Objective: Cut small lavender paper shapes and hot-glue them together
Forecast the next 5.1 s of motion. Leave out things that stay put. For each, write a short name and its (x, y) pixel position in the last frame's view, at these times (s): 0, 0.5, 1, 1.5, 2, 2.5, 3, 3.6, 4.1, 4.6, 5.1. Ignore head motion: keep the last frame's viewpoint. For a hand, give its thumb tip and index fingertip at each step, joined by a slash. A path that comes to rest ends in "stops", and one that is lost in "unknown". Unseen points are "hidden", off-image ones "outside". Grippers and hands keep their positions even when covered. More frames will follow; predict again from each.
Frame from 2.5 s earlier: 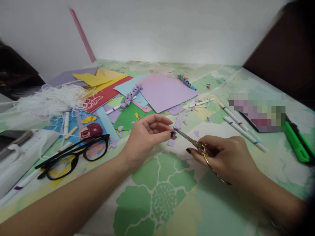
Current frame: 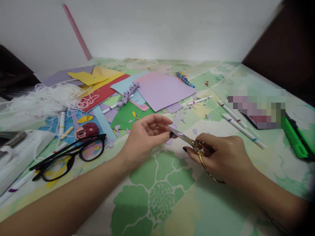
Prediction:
gold-handled scissors: (196, 146) (196, 145) (197, 145) (201, 128) (208, 126) stops
small lavender paper cutout: (173, 129) (172, 129) (172, 130) (174, 133) (179, 139) (183, 143) (182, 142) (183, 140) (181, 140) (181, 141) (174, 140)
left hand: (172, 133)/(171, 124) (172, 132)/(170, 121) (173, 132)/(170, 122) (175, 132)/(171, 123) (186, 142)/(181, 135) (187, 145)/(182, 137) (187, 143)/(181, 139) (185, 143)/(186, 140) (185, 141)/(181, 140) (183, 142)/(175, 135) (174, 142)/(169, 134)
right hand: (189, 147)/(200, 152) (190, 146)/(200, 151) (190, 145)/(200, 150) (205, 133)/(205, 131) (183, 143)/(183, 147) (187, 144)/(187, 148) (186, 143)/(185, 147) (186, 141)/(186, 144) (188, 141)/(187, 144) (186, 142)/(187, 145) (191, 140)/(190, 141)

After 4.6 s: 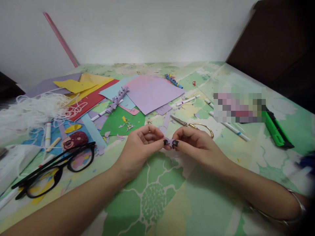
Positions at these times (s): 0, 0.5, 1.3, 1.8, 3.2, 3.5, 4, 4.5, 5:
gold-handled scissors: (191, 125) (191, 125) (190, 127) (190, 128) (189, 128) (191, 128) (199, 118) (202, 114) (207, 113)
small lavender paper cutout: (170, 142) (164, 141) (160, 144) (160, 142) (160, 142) (160, 142) (160, 142) (160, 142) hidden
lavender paper strip: (166, 121) (166, 121) (166, 121) (166, 121) (166, 121) (166, 121) (166, 121) (172, 112) (177, 96)
left hand: (170, 142)/(162, 137) (163, 144)/(157, 136) (157, 146)/(160, 143) (152, 146)/(156, 147) (133, 126)/(135, 125) (147, 127)/(148, 126) (167, 120)/(169, 117) (174, 114)/(173, 118) (180, 104)/(177, 112)
right hand: (172, 142)/(174, 145) (179, 140)/(177, 141) (189, 127)/(188, 127) (196, 122)/(194, 122) (195, 131)/(196, 130) (197, 136)/(201, 137) (191, 123)/(193, 120) (190, 121)/(191, 125) (195, 127)/(197, 129)

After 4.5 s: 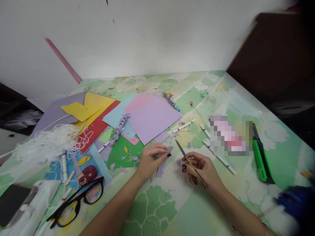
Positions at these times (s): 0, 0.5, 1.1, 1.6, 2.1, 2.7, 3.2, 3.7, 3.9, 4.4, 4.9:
gold-handled scissors: (190, 164) (192, 169) (196, 164) stops
lavender paper strip: (165, 157) (168, 150) (185, 171) (178, 171) (180, 167) (177, 167) (175, 168) (178, 167) (178, 166) (180, 167) (181, 168)
left hand: (168, 153)/(167, 156) (172, 153)/(170, 155) (183, 171)/(183, 178) (181, 173)/(183, 176) (181, 169)/(184, 173) (181, 169)/(180, 174) (180, 168)/(180, 174) (181, 169)/(179, 180) (181, 170)/(179, 182) (183, 170)/(179, 183) (181, 169)/(182, 181)
right hand: (181, 166)/(183, 162) (183, 177)/(187, 172) (186, 168)/(186, 160) (183, 172)/(188, 160) (185, 167)/(188, 159) (183, 170)/(187, 160) (182, 169)/(186, 160) (182, 168)/(186, 161) stops

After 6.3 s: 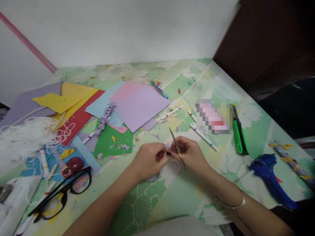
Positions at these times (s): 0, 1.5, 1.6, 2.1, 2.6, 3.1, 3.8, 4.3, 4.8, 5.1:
gold-handled scissors: (178, 149) (184, 141) (182, 143) (185, 155) (183, 157) (183, 157) (183, 157) (183, 157) (184, 155) (184, 140)
lavender paper strip: (156, 176) (159, 153) (153, 159) (145, 160) (153, 165) (153, 167) (153, 169) (152, 171) (150, 168) (149, 162)
left hand: (163, 155)/(163, 159) (166, 144)/(164, 146) (165, 142)/(159, 141) (156, 143)/(156, 138) (165, 149)/(165, 144) (166, 149)/(166, 144) (166, 149)/(165, 144) (166, 149)/(165, 144) (165, 147)/(163, 141) (157, 137)/(156, 136)
right hand: (170, 156)/(173, 149) (174, 147)/(176, 142) (173, 149)/(175, 148) (178, 165)/(186, 167) (176, 167)/(180, 169) (176, 167)/(179, 167) (175, 167)/(179, 167) (176, 168)/(180, 168) (176, 166)/(184, 164) (175, 146)/(183, 149)

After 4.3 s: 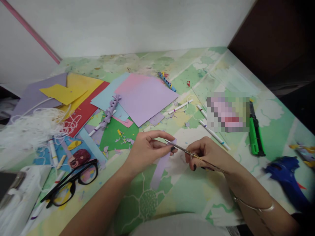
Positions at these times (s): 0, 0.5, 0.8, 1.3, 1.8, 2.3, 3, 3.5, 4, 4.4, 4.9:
gold-handled scissors: (193, 155) (193, 153) (194, 137) (188, 147) (187, 148) stops
lavender paper strip: (160, 168) (158, 165) (157, 159) stops
small lavender paper snippet: hidden hidden (164, 130) (166, 136) stops
left hand: (176, 147)/(174, 141) (174, 144)/(172, 137) (165, 133)/(164, 131) (169, 139)/(166, 134) (168, 141)/(165, 132) (167, 143)/(166, 135) stops
right hand: (185, 167)/(189, 167) (185, 164)/(193, 163) (184, 143)/(192, 146) (179, 150)/(186, 151) (178, 150)/(189, 154) (178, 151)/(187, 152) (177, 150)/(187, 151) (178, 150)/(189, 153) stops

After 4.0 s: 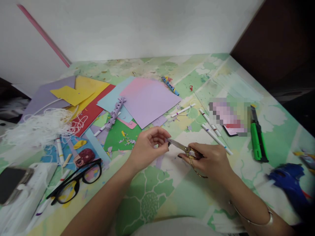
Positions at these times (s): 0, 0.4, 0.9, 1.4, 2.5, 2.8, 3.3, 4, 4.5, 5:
gold-handled scissors: (188, 151) (189, 151) (188, 151) (189, 152) (194, 145) (195, 145) (193, 155) (188, 154) stops
small lavender paper snippet: (167, 140) (168, 140) (168, 140) (168, 140) (169, 136) (170, 135) (168, 134) (170, 140) stops
left hand: (170, 145)/(170, 138) (169, 144)/(170, 138) (171, 145)/(171, 137) (171, 145)/(170, 137) (167, 138)/(169, 135) (168, 135)/(168, 133) (169, 136)/(170, 131) (168, 139)/(168, 139) (174, 140)/(170, 140) (174, 139)/(170, 139)
right hand: (182, 153)/(192, 156) (182, 153)/(192, 155) (181, 152)/(192, 157) (181, 153)/(192, 155) (184, 146)/(190, 150) (184, 147)/(192, 150) (182, 158)/(191, 165) (177, 156)/(188, 159) (177, 153)/(188, 157) (179, 153)/(188, 155)

